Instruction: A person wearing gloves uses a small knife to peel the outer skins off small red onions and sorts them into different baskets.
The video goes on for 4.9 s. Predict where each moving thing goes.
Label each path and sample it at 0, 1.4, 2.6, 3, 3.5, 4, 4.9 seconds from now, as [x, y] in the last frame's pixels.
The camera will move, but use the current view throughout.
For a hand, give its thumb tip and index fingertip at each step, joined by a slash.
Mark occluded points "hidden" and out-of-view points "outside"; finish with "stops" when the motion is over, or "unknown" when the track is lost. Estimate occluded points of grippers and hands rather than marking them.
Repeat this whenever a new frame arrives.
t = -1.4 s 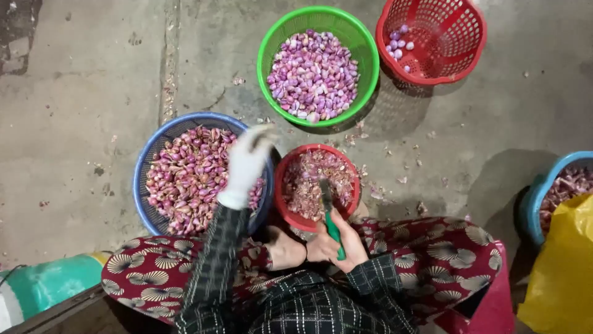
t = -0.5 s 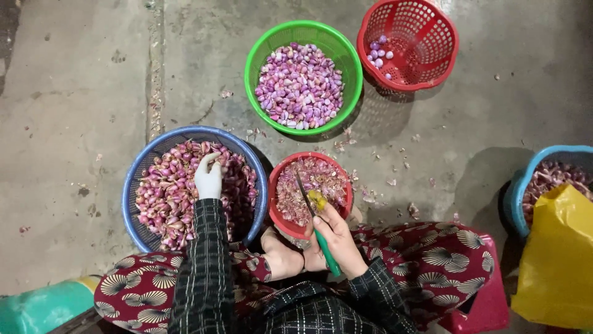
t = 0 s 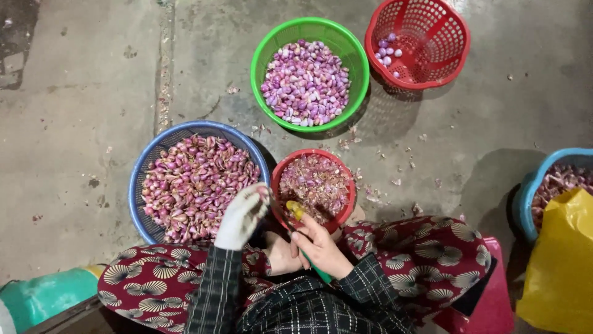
small green-handled knife: [305, 249] [312, 246] [309, 247] [306, 245] [305, 245] [309, 247] [321, 243]
small red onion: [262, 195] [288, 211] [278, 217] [273, 218] [274, 223] [273, 220] [285, 216]
left hand: [258, 195]/[266, 183] [280, 218]/[282, 202] [286, 215]/[283, 204] [285, 218]/[282, 208] [285, 227]/[285, 220] [286, 225]/[286, 211] [284, 222]/[286, 205]
right hand: [295, 237]/[292, 206] [307, 231]/[299, 205] [307, 234]/[299, 212] [303, 240]/[298, 214] [302, 242]/[296, 220] [305, 239]/[297, 213] [319, 228]/[313, 201]

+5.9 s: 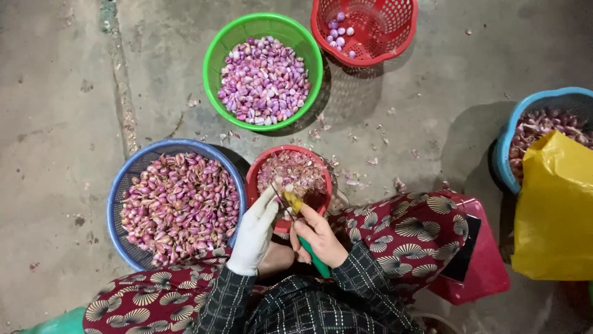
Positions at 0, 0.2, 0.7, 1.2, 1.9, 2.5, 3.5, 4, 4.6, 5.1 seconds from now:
small green-handled knife: [299, 232] [297, 237] [292, 236] [292, 237] [307, 235] [296, 245] [296, 243] [290, 249] [295, 246] [296, 242]
small red onion: [277, 199] [273, 208] [266, 217] [268, 222] [269, 217] [266, 215] [264, 217] [264, 218] [272, 218] [270, 220]
left hand: [274, 205]/[276, 184] [273, 213]/[268, 198] [277, 215]/[268, 204] [276, 220]/[268, 209] [265, 223]/[265, 198] [261, 225]/[263, 206] [262, 226]/[262, 207] [259, 225]/[261, 209] [266, 226]/[268, 210] [267, 230]/[267, 213]
right hand: [299, 224]/[290, 197] [297, 228]/[286, 203] [290, 233]/[282, 206] [290, 235]/[284, 211] [302, 216]/[297, 194] [291, 233]/[278, 213] [291, 228]/[281, 207] [287, 238]/[275, 212] [292, 238]/[281, 210] [292, 233]/[277, 214]

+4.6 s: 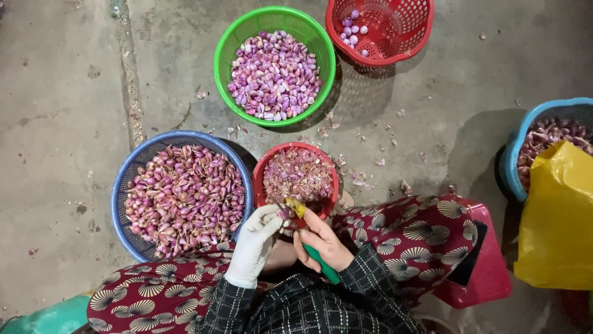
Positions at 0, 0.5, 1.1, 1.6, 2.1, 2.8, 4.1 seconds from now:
small red onion: [284, 213] [282, 216] [283, 214] [280, 214] [278, 215] [272, 210] [275, 214]
left hand: [277, 221]/[280, 206] [279, 225]/[279, 209] [279, 223]/[281, 206] [275, 221]/[274, 205] [274, 221]/[275, 204] [265, 218]/[265, 210] [272, 222]/[271, 207]
right hand: [303, 235]/[292, 206] [303, 230]/[289, 210] [306, 221]/[294, 200] [301, 232]/[286, 210] [301, 230]/[286, 210] [297, 232]/[288, 202] [298, 235]/[288, 207]

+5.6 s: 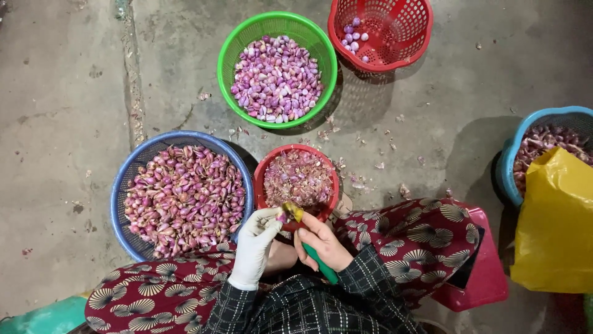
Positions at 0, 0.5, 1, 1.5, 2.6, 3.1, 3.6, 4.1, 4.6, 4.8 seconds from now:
small green-handled knife: [306, 244] [302, 242] [307, 241] [305, 242] [304, 245] [301, 244] [320, 234] [314, 240] [306, 228] [303, 227]
left hand: [278, 225]/[279, 209] [279, 225]/[277, 213] [276, 221]/[278, 205] [276, 223]/[276, 208] [277, 225]/[277, 213] [275, 225]/[274, 210] [279, 222]/[280, 208] [274, 212]/[273, 200] [243, 181]/[239, 172] [236, 177]/[237, 172]
right hand: [301, 231]/[289, 209] [298, 232]/[286, 213] [302, 228]/[289, 208] [301, 230]/[287, 213] [300, 233]/[288, 214] [296, 234]/[284, 214] [317, 209]/[312, 193] [310, 222]/[304, 205] [302, 224]/[294, 207] [296, 227]/[296, 200]

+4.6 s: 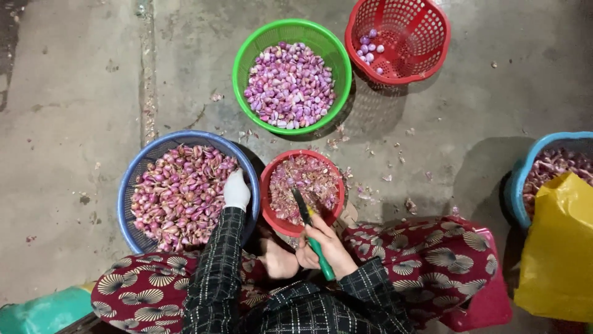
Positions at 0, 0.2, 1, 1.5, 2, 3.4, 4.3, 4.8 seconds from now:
small green-handled knife: [311, 233] [309, 233] [302, 249] [302, 247] [308, 236] [299, 244] [303, 257] [304, 251]
small red onion: hidden hidden [273, 222] [264, 228] [272, 237] [281, 237] [277, 225] [283, 233]
left hand: [248, 183]/[245, 174] [242, 179]/[243, 173] [279, 226]/[272, 219] [280, 232]/[279, 221] [290, 240]/[288, 231] [282, 234]/[280, 223] [275, 230]/[276, 219] [279, 231]/[281, 219]
right hand: [308, 229]/[300, 212] [302, 232]/[302, 204] [298, 234]/[289, 214] [300, 239]/[289, 219] [305, 228]/[301, 209] [297, 244]/[294, 222] [301, 248]/[288, 224] [306, 246]/[296, 219]

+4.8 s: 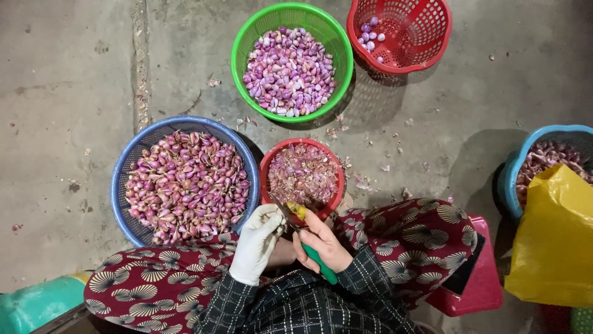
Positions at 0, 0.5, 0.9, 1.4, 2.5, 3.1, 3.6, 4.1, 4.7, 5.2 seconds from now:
small green-handled knife: [302, 239] [304, 242] [304, 239] [303, 242] [302, 248] [309, 245] [300, 250] [297, 255] [295, 248] [300, 253]
left hand: [277, 219]/[278, 207] [279, 220]/[278, 208] [277, 221]/[278, 210] [277, 220]/[278, 209] [278, 224]/[277, 214] [274, 228]/[275, 214] [270, 227]/[267, 217] [274, 231]/[270, 223] [271, 226]/[269, 212] [271, 224]/[272, 212]
right hand: [304, 234]/[294, 207] [302, 232]/[289, 209] [302, 230]/[289, 214] [300, 231]/[287, 214] [296, 235]/[287, 210] [305, 235]/[297, 212] [298, 239]/[287, 220] [294, 245]/[283, 227] [293, 242]/[280, 224] [295, 239]/[290, 204]

